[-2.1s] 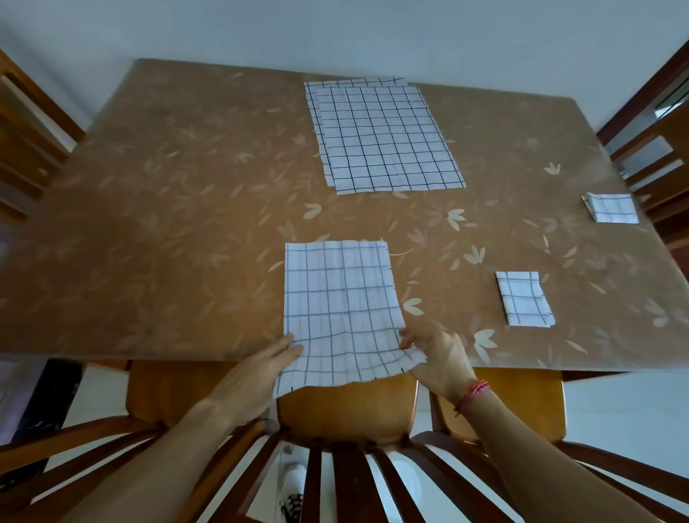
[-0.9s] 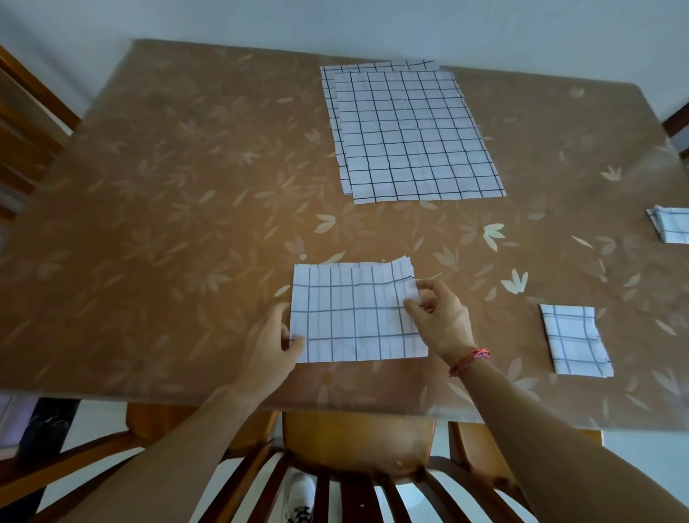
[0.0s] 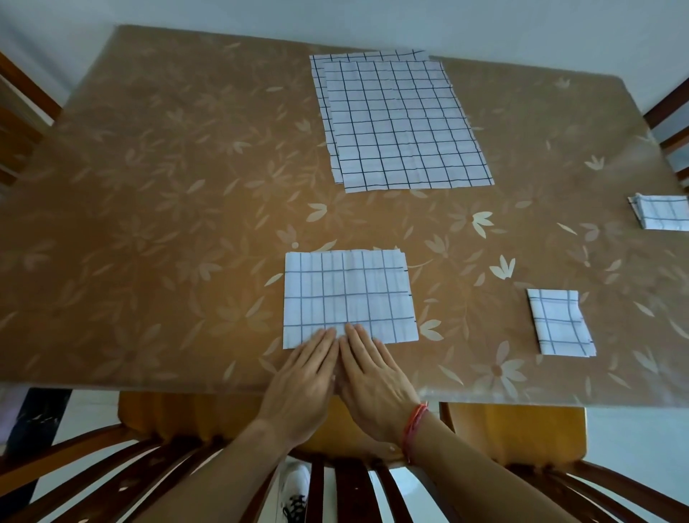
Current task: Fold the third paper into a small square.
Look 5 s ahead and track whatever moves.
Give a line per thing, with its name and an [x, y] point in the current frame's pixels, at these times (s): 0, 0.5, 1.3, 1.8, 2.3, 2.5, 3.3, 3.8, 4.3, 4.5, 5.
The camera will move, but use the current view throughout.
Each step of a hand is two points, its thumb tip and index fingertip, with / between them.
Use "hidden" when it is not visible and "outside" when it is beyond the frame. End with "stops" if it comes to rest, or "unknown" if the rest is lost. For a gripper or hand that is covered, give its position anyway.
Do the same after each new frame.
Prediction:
white checkered sheet: [348, 298] [348, 297] [348, 299] [348, 299] [342, 296] [342, 295] [375, 292] [372, 319] [362, 340] [357, 341] [359, 322]
left hand: [333, 370]/[336, 338] [306, 372]/[304, 345] [303, 374]/[305, 338] [302, 376]/[306, 337] [300, 373]/[305, 337] [300, 372]/[306, 335] [319, 359]/[316, 320] [306, 356]/[329, 313] [298, 381]/[319, 342] [291, 394]/[311, 355] [303, 353]/[307, 334]
right hand: [339, 368]/[346, 342] [314, 382]/[319, 344] [384, 376]/[405, 332] [400, 313]/[404, 321] [392, 276]/[398, 301] [386, 281]/[394, 294] [411, 327]/[409, 328] [373, 376]/[370, 366] [402, 390]/[402, 349] [395, 398]/[395, 372] [407, 350]/[413, 362]

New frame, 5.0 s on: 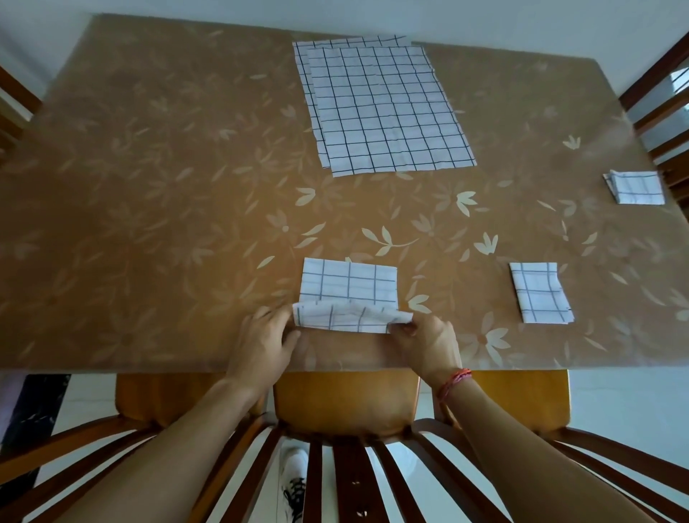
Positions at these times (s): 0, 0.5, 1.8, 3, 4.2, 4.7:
white checkered sheet: [350, 298] [350, 291] [357, 288] [350, 290] [361, 300] [360, 324]
left hand: [296, 329]/[300, 311] [303, 310]/[299, 290] [302, 298]/[304, 268] [303, 297]/[305, 267] [333, 336]/[335, 300] [321, 353]/[333, 328]
right hand: [396, 323]/[403, 334] [393, 305]/[395, 310] [311, 296]/[318, 265] [365, 295]/[367, 253] [377, 315]/[377, 315] [370, 380]/[385, 320]

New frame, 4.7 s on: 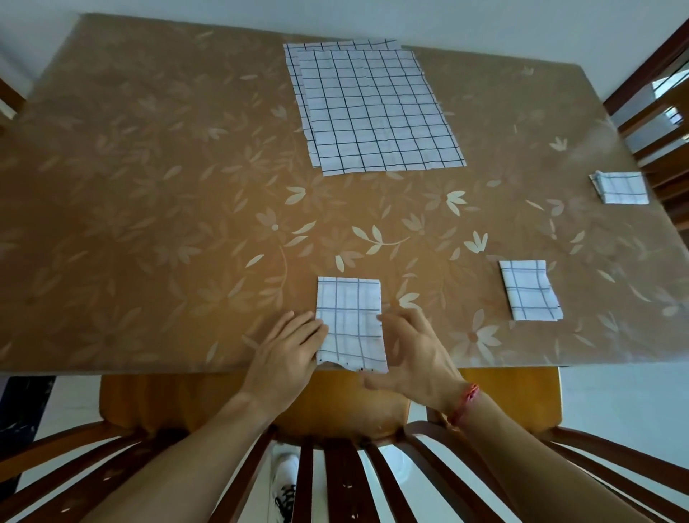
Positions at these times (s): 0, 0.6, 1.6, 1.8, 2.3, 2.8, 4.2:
white checkered sheet: [350, 321] [349, 312] [346, 299] [364, 291] [351, 299] [344, 301] [334, 302]
left hand: [310, 351]/[323, 326] [316, 332]/[319, 324] [317, 307]/[320, 283] [317, 308]/[321, 283] [312, 311]/[318, 284] [317, 307]/[322, 279] [303, 304]/[294, 295]
right hand: [360, 376]/[375, 317] [378, 350]/[373, 332] [363, 298]/[368, 270] [327, 300]/[330, 272] [331, 305]/[339, 277] [356, 309]/[365, 279] [353, 297]/[348, 296]

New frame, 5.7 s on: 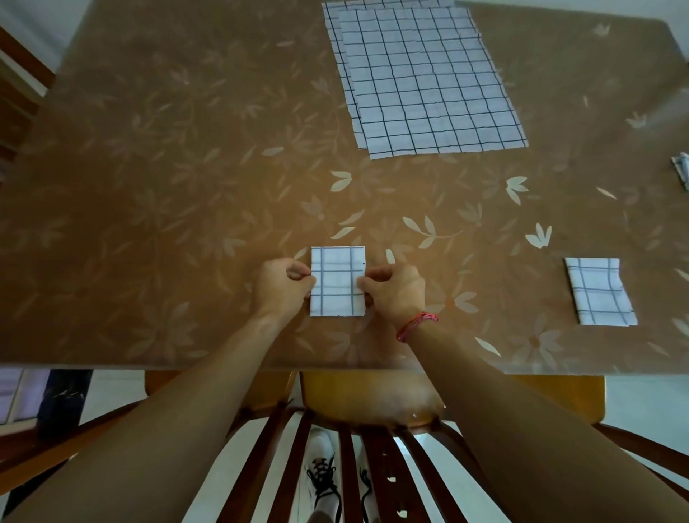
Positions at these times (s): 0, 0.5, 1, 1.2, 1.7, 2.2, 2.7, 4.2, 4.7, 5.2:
left hand: [312, 278]/[314, 273] [312, 273]/[314, 270] [306, 272]/[310, 264] [306, 285]/[315, 257] [309, 290]/[317, 256] [307, 311]/[313, 279] [307, 278]/[308, 251] [303, 263]/[309, 261] [324, 273]/[320, 249] [388, 306]/[356, 254]
right hand: [360, 277]/[361, 276] [363, 276]/[362, 272] [366, 277]/[365, 269] [355, 271]/[363, 251] [323, 286]/[329, 252] [343, 291]/[354, 253] [371, 269]/[360, 260] [371, 254]/[353, 265] [415, 262]/[416, 254] [490, 291]/[501, 254]

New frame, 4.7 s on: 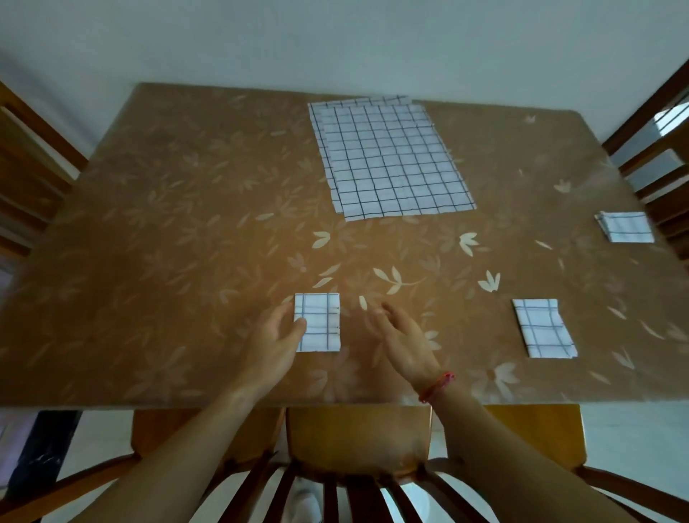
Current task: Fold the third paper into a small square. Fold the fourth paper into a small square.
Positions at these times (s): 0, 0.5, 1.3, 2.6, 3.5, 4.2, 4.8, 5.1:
white checkered sheet: [392, 160] [392, 160] [392, 160] [399, 164] [402, 203] [430, 250] [429, 244] [424, 244]
left hand: [301, 314]/[299, 295] [347, 336]/[326, 297] [356, 279]/[344, 258] [381, 228]/[368, 208] [355, 246]/[361, 240] [358, 263]/[363, 266] [424, 289]/[427, 272] [432, 321]/[427, 305]
right hand: [373, 303]/[378, 298] [430, 324]/[441, 295] [440, 277]/[451, 247] [437, 223]/[444, 204] [501, 248]/[495, 249] [536, 265]/[543, 275] [506, 218]/[509, 225] [492, 205]/[494, 211]

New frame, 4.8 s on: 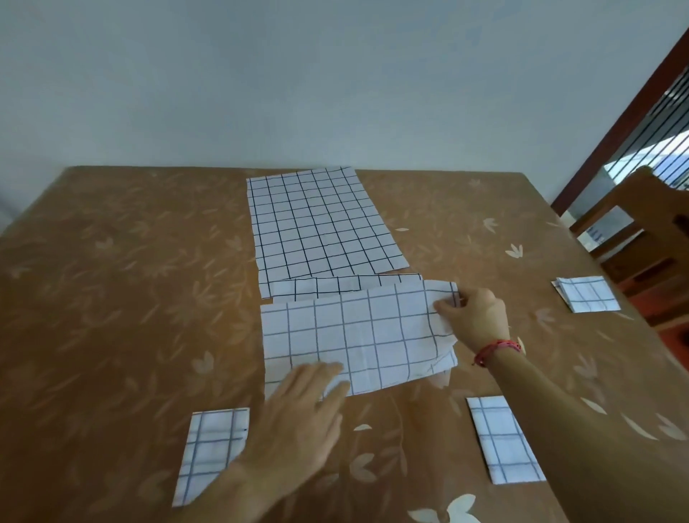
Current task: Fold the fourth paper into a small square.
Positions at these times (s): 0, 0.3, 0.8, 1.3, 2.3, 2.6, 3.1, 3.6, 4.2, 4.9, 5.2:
white checkered sheet: [358, 336] [360, 330] [353, 325] [357, 325] [355, 325] [354, 326] [354, 327] [352, 326] [354, 324] [358, 327] [378, 324]
left hand: [337, 412]/[344, 385] [361, 444]/[361, 416] [356, 417]/[353, 390] [351, 408]/[347, 378] [297, 403]/[283, 371] [306, 400]/[287, 363] [307, 400]/[287, 364] [309, 400]/[289, 362] [308, 400]/[286, 361] [312, 399]/[287, 358] [316, 398]/[290, 350]
right hand: [441, 304]/[446, 312] [429, 285]/[432, 292] [383, 349]/[389, 327] [372, 394]/[378, 371] [321, 407]/[330, 376] [366, 395]/[380, 358] [407, 376]/[427, 355] [419, 332]/[432, 328] [396, 318]/[434, 313] [422, 313]/[428, 322] [446, 321]/[453, 335]

